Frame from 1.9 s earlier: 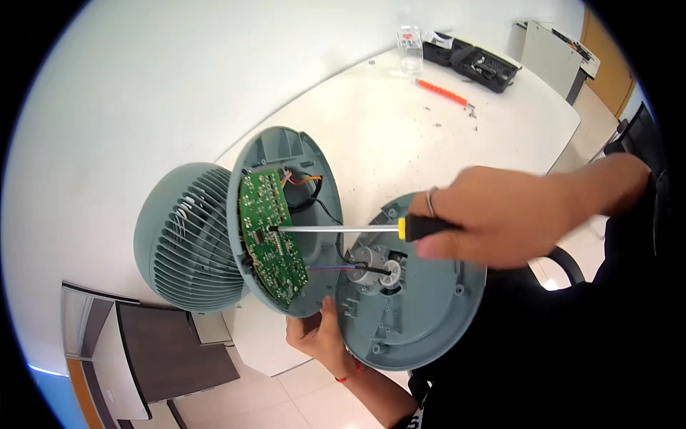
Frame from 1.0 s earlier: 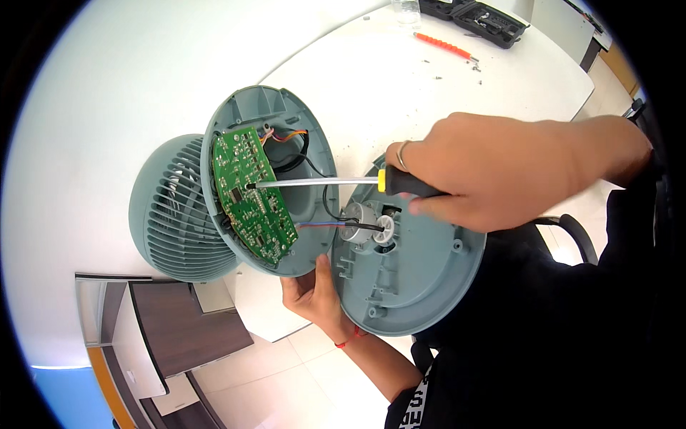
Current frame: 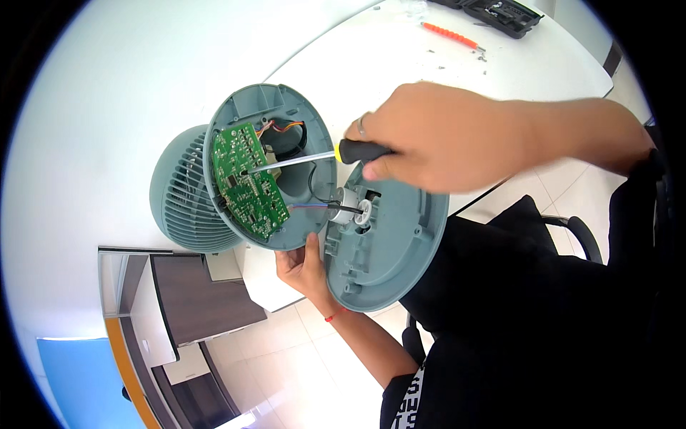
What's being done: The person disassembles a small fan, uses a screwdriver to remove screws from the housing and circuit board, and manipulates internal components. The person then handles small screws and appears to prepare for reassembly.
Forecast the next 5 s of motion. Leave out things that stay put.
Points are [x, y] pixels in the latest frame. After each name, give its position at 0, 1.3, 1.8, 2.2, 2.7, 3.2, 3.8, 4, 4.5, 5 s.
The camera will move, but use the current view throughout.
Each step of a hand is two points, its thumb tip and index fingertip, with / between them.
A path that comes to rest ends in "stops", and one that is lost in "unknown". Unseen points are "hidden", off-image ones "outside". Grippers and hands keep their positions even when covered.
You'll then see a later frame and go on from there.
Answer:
black and yellow screwdriver: [339, 152] [343, 154] [342, 145] [347, 144] [357, 146] [447, 95] [490, 110] [505, 117] [484, 133] [481, 140]
teal desk fan: [241, 177] [242, 173] [244, 171] [246, 173] [244, 176] [249, 170] [251, 173] [224, 178] [233, 175] [240, 170]
left hand: [311, 233]/[282, 222] [313, 231]/[289, 220] [316, 230]/[287, 217] [318, 230]/[292, 215] [321, 230]/[294, 214] [329, 246]/[300, 227] [322, 241]/[289, 214] [257, 211]/[232, 187] [212, 186]/[224, 176] [207, 174]/[220, 171]
right hand: [381, 163]/[381, 150] [385, 167]/[381, 151] [402, 162]/[395, 150] [403, 165]/[401, 154] [389, 158]/[393, 155] [457, 126]/[444, 111] [485, 133]/[470, 120] [520, 144]/[500, 132] [501, 148]/[487, 143] [502, 156]/[490, 148]

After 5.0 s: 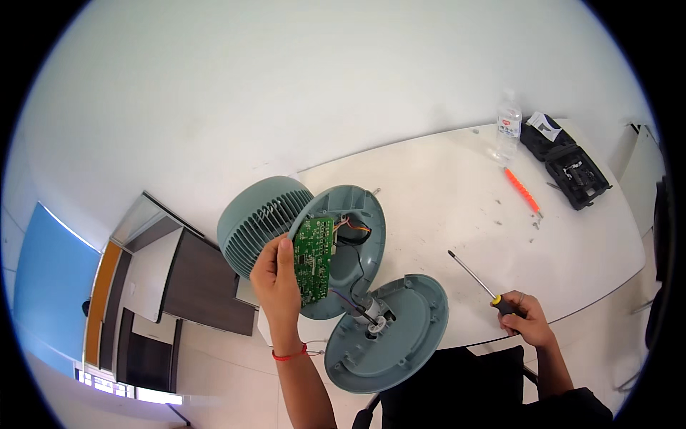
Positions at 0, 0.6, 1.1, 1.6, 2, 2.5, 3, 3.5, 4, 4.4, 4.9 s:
black and yellow screwdriver: [495, 299] [490, 302] [491, 306] [491, 306] [490, 305] [501, 290] [500, 294] [509, 288] [583, 263] [569, 259] [568, 254]
left hand: [283, 240]/[291, 238] [278, 246]/[287, 237] [289, 302]/[285, 285] [288, 303]/[284, 286] [293, 303]/[289, 293] [307, 298]/[299, 287] [305, 302]/[296, 290] [289, 330]/[289, 314] [399, 398]/[409, 398] [432, 381]/[434, 383] [427, 377]/[430, 379]
right hand: [503, 318]/[498, 308] [499, 323]/[495, 311] [499, 326]/[497, 312] [499, 326]/[497, 312] [498, 324]/[495, 311] [508, 310]/[502, 295] [505, 313]/[500, 298] [513, 311]/[513, 292] [584, 283]/[588, 269] [575, 279]/[579, 265] [573, 275]/[577, 260]

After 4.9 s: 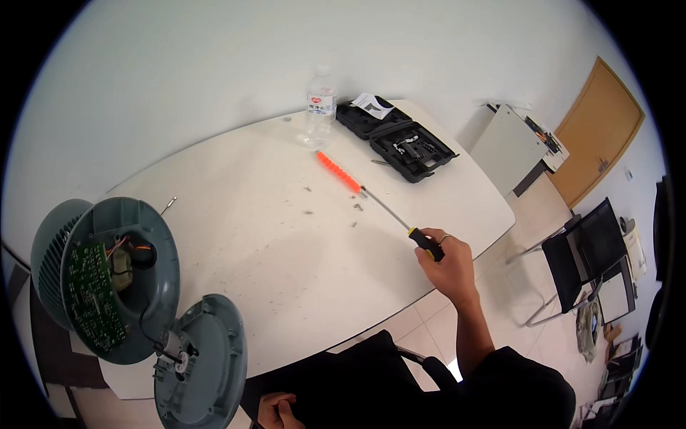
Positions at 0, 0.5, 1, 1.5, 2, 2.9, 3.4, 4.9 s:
black and yellow screwdriver: [411, 231] [401, 274] [395, 311] [414, 324] [418, 358] [315, 414] [261, 407] [204, 357]
small metal screw: [362, 194] [311, 240] [290, 301] [312, 333] [328, 405] outside [132, 412] [95, 310]
left hand: [283, 398]/[289, 399] [317, 353]/[318, 336] [282, 320]/[279, 301] [294, 335]/[303, 325] [313, 404]/[312, 392] outside [123, 418]/[136, 404] [100, 337]/[68, 325]
right hand: [422, 252]/[425, 234] [417, 293]/[411, 270] [415, 326]/[402, 304] [433, 336]/[420, 314] [439, 360]/[417, 347] [342, 416]/[312, 403] [296, 415]/[271, 392] [236, 376]/[224, 361]

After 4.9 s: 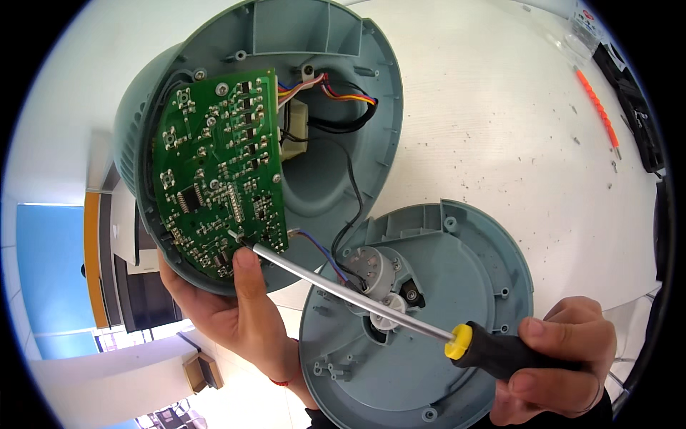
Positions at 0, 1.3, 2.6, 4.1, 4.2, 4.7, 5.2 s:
black and yellow screwdriver: [456, 340] [435, 337] [426, 336] [497, 290] [500, 303] [513, 365] [509, 410]
teal desk fan: [252, 145] [252, 146] [256, 135] [279, 119] [280, 119] [290, 131] [294, 136]
left hand: [232, 249]/[171, 229] [236, 268]/[183, 217] [309, 251]/[282, 207] [344, 262]/[313, 204] [345, 266]/[312, 212] [335, 281]/[313, 237] [330, 294]/[280, 254]
right hand: [494, 383]/[517, 385] [496, 398]/[543, 358] [495, 380]/[560, 325] [531, 386]/[625, 333] [521, 387]/[614, 369] outside/[577, 412] outside

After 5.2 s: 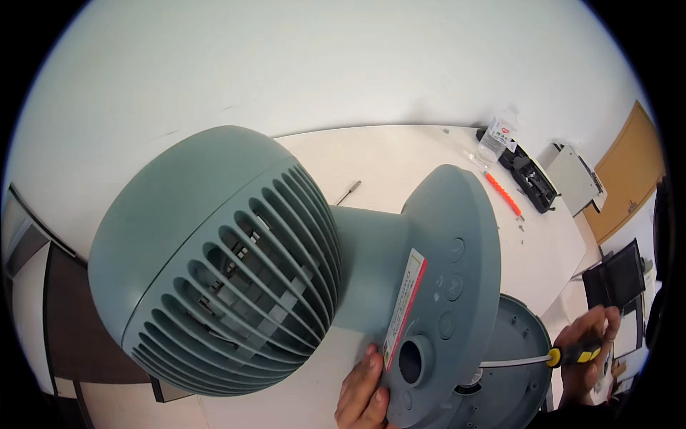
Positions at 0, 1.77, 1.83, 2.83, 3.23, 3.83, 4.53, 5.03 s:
black and yellow screwdriver: [552, 357] [528, 333] [530, 331] [531, 333] [522, 331] [515, 351] [521, 357] [535, 349]
teal desk fan: [300, 273] [283, 276] [281, 275] [267, 270] [277, 274] [282, 276] [276, 272] [314, 263]
left hand: [399, 399]/[380, 380] [391, 387]/[377, 372] [393, 385]/[380, 371] [372, 374]/[350, 349] [378, 374]/[362, 351] [379, 377]/[339, 359] [362, 374]/[313, 365] [355, 374]/[308, 361]
right hand: [597, 366]/[594, 327] [575, 339]/[571, 315] [577, 330]/[565, 312] [575, 331]/[569, 319] [569, 322]/[558, 314] [538, 371]/[550, 342] [546, 370]/[552, 334] [556, 361]/[547, 333]

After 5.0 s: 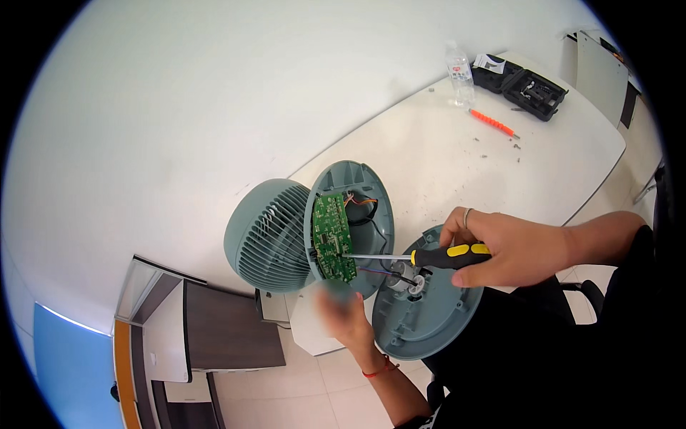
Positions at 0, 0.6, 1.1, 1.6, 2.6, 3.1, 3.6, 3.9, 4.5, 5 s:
left hand: [358, 296]/[321, 285] [354, 303]/[312, 289] [361, 299]/[317, 278] [358, 298]/[314, 276] [358, 298]/[335, 292] [357, 296]/[337, 291] [356, 298]/[324, 273] [352, 304]/[316, 279] [361, 297]/[325, 273] [363, 296]/[329, 273]
right hand: [457, 272]/[451, 247] [452, 260]/[450, 243] [457, 267]/[455, 242] [450, 254]/[448, 250] [451, 255]/[447, 237] [449, 270]/[444, 257] [455, 268]/[448, 243] [445, 256]/[444, 255] [448, 246]/[447, 249] [456, 265]/[445, 242]

